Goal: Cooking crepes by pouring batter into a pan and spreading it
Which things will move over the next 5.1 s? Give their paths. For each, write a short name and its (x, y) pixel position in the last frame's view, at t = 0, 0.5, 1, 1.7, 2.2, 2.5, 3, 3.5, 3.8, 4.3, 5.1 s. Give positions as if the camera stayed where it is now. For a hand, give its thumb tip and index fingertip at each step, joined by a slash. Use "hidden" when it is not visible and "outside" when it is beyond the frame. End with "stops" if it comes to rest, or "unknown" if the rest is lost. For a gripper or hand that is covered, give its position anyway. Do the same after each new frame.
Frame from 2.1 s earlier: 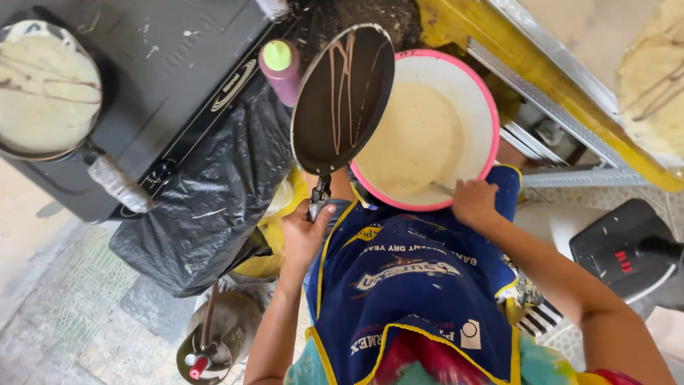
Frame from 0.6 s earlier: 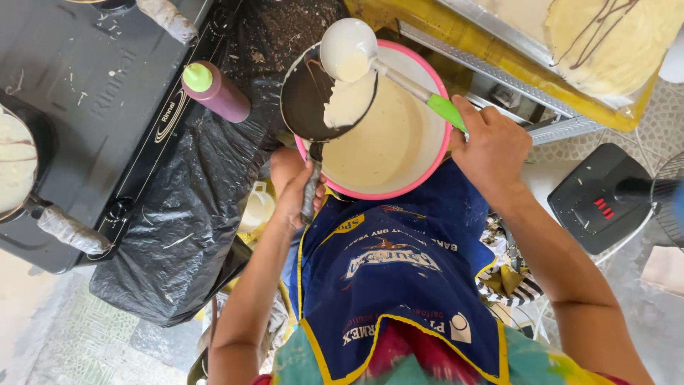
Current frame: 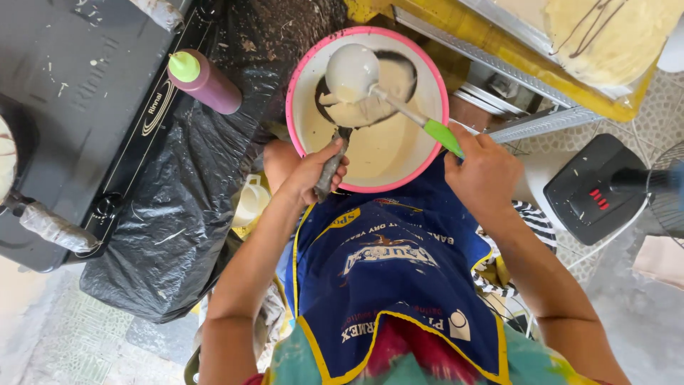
black frying pan with wrapped handle: (367, 92) (385, 119) (391, 115) (378, 119) (366, 117) (373, 106) (353, 123) outside outside outside outside
black frying pan with wrapped handle: (158, 11) (158, 11) (158, 11) (158, 11) (158, 11) (158, 11) outside outside outside outside outside
ladle with green handle: (400, 106) (426, 108) (431, 99) (413, 166) (405, 172) (398, 168) (421, 173) stops
left hand: (341, 142)/(346, 164) (355, 189)/(348, 198) (358, 196)/(355, 204) (316, 181)/(298, 174) (320, 176)/(305, 177) (325, 172)/(313, 168) (337, 176)/(325, 187) outside/(236, 11) outside (289, 67)/(335, 74) (418, 118)/(408, 92)
right hand: (457, 153)/(453, 127) (472, 155)/(477, 132) (479, 154)/(483, 131) (445, 180)/(438, 168) (425, 187)/(425, 175) (372, 188)/(366, 168) outside outside (469, 2)/(438, 7) (625, 44)/(643, 27) (542, 7)/(527, 15)

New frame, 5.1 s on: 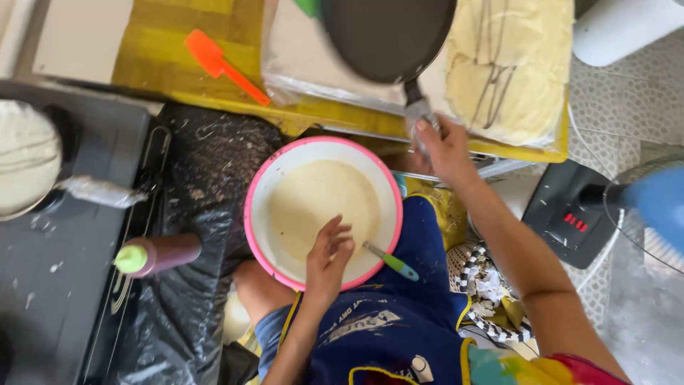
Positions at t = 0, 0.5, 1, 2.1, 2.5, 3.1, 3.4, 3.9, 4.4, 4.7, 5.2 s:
black frying pan with wrapped handle: (387, 30) outside (157, 355) outside outside (270, 292) (271, 285) (251, 289) (237, 287) (242, 272) (308, 295)
ladle with green handle: (385, 257) (385, 257) (385, 257) (385, 257) (383, 251) (380, 241) (387, 240) (327, 249) (306, 243) (320, 266) (354, 233)
chocolate squeeze bottle with green cap: (158, 253) (164, 257) (284, 256) (250, 212) (209, 234) (154, 266) stops
left hand: (349, 245)/(335, 220) outside (255, 360)/(261, 368) outside outside (287, 316)/(281, 320) (274, 302)/(256, 305) (271, 284)/(277, 298) (286, 299)/(304, 300) (296, 281)/(311, 285) (316, 301)/(313, 308)
right hand: (426, 125)/(418, 130) (173, 291)/(167, 243) (249, 298)/(260, 240) (225, 240)/(234, 187) (176, 276)/(171, 252) (414, 237)/(415, 236) (448, 241)/(439, 226) (407, 255)/(385, 239) (394, 254)/(369, 240) (403, 275)/(379, 262) (410, 256)/(404, 235)

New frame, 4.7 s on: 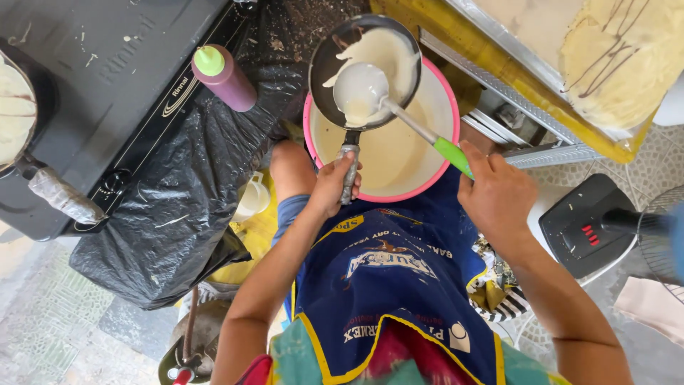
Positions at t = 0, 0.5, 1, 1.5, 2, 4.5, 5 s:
black frying pan with wrapped handle: (364, 72) (400, 126) (409, 121) (410, 121) (384, 121) hidden outside
black frying pan with wrapped handle: (13, 112) (13, 112) (13, 112) (13, 112) (13, 112) (627, 26) outside
ladle with green handle: (411, 123) (437, 123) (458, 106) (424, 172) (410, 188) (434, 190) (434, 190)
left hand: (351, 154)/(359, 168) (366, 176)/(356, 187) (368, 187)/(362, 196) (333, 182)/(327, 169) (325, 186)/(325, 186) (199, 178)/(229, 186) (390, 164)/(365, 131)
right hand: (475, 170)/(464, 145) (470, 170)/(472, 151) (483, 163)/(493, 145) (452, 194)/(450, 178) (432, 205)/(434, 184) (617, 101)/(664, 63) (435, 96)/(393, 118)

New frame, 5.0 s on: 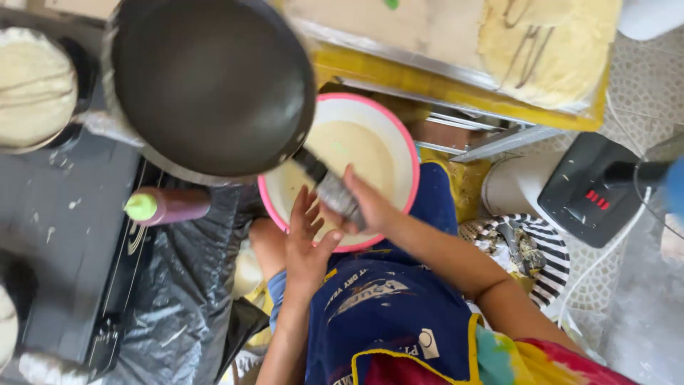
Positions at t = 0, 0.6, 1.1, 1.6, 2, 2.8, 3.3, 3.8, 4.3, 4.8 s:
black frying pan with wrapped handle: (208, 80) (70, 362) (306, 210) (344, 200) (190, 226) (247, 215) (307, 189) (297, 190) (289, 187) (330, 183)
ladle with green handle: (406, 223) (406, 223) (406, 223) (406, 223) (406, 223) (390, 217) (409, 191) (351, 194) (333, 178) (356, 196)
chocolate squeeze bottle with green cap: (168, 205) (160, 206) (379, 233) (425, 219) (300, 170) (169, 217) stops
left hand: (339, 236)/(309, 209) outside (316, 290)/(319, 293) (340, 276)/(341, 285) (260, 318)/(264, 332) (276, 305)/(274, 319) (292, 261)/(273, 269) (287, 244)/(286, 270) (299, 256)/(314, 263) (318, 235)/(328, 249)
right hand: (350, 170)/(321, 201) (159, 233)/(146, 180) (340, 265)/(353, 209) (379, 244)/(410, 195) (279, 184)/(286, 143) (413, 215)/(418, 214) (459, 194)/(465, 189) (429, 206)/(409, 184) (419, 197)/(397, 183) (430, 223)/(414, 203)

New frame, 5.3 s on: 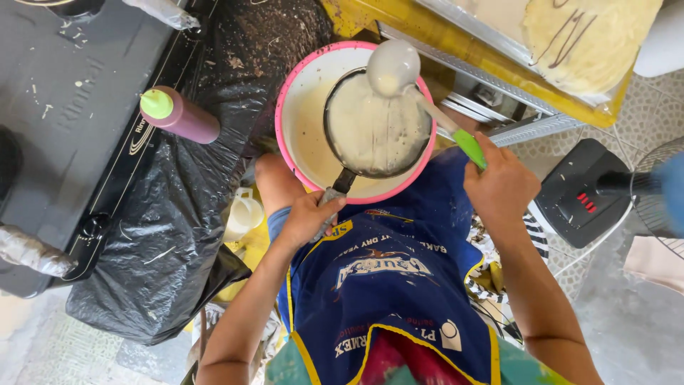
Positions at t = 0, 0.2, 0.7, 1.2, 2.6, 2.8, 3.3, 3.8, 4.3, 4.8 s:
black frying pan with wrapped handle: (53, 3) (53, 3) hidden hidden outside outside outside outside outside outside
black frying pan with wrapped handle: (378, 123) (383, 122) (363, 113) (377, 127) outside outside outside stops
ladle with green handle: (430, 109) (423, 110) (419, 156) (401, 175) (414, 181) stops
left hand: (345, 200)/(339, 207) (350, 202)/(345, 209) (309, 188)/(292, 185) (309, 194)/(300, 193) (156, 5)/(178, 20) outside/(161, 10) (303, 116)/(331, 126) (345, 161)/(356, 170) (351, 170)/(360, 178) (357, 173)/(366, 181)
right hand: (475, 163)/(478, 136) (467, 163)/(470, 136) (451, 174)/(446, 161) (423, 186)/(417, 178) outside (428, 24)/(393, 23) (597, 93)/(621, 79) (599, 87)/(631, 45) (607, 86)/(642, 40) (600, 83)/(646, 41)

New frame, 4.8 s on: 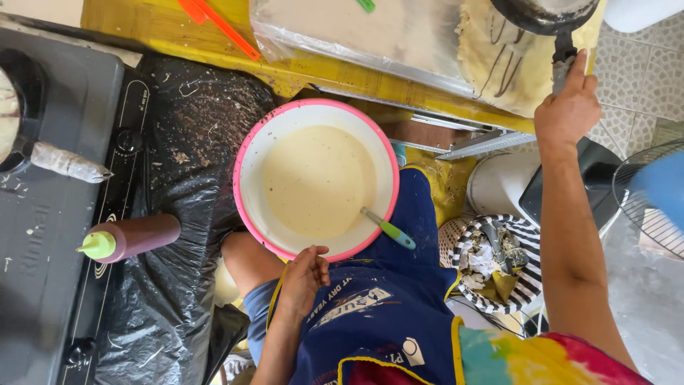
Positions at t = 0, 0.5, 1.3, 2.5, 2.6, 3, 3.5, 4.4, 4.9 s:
black frying pan with wrapped handle: (545, 11) (252, 97) (154, 292) (13, 371) (2, 383) (158, 260) (282, 197) (281, 201) (277, 196)
ladle with green handle: (383, 225) (383, 225) (383, 225) (383, 225) (383, 225) (383, 225) (383, 225) (387, 207) (323, 224)
chocolate squeeze bottle with green cap: (130, 237) (130, 237) (176, 229) (154, 209) (138, 223) (135, 221) stops
left hand: (313, 247)/(326, 250) (351, 254)/(314, 206) (218, 361)/(232, 377) outside outside (219, 366)/(239, 382) (289, 311)/(296, 323) (268, 282)/(252, 291) (265, 260)/(275, 273)
right hand: (554, 96)/(590, 50) (370, 183)/(332, 215) (163, 253)/(161, 208) (144, 241)/(133, 190) (130, 255)/(120, 202) (235, 203)/(239, 205) (527, 281)/(535, 269) (434, 209)/(432, 204) (404, 237)/(381, 223)

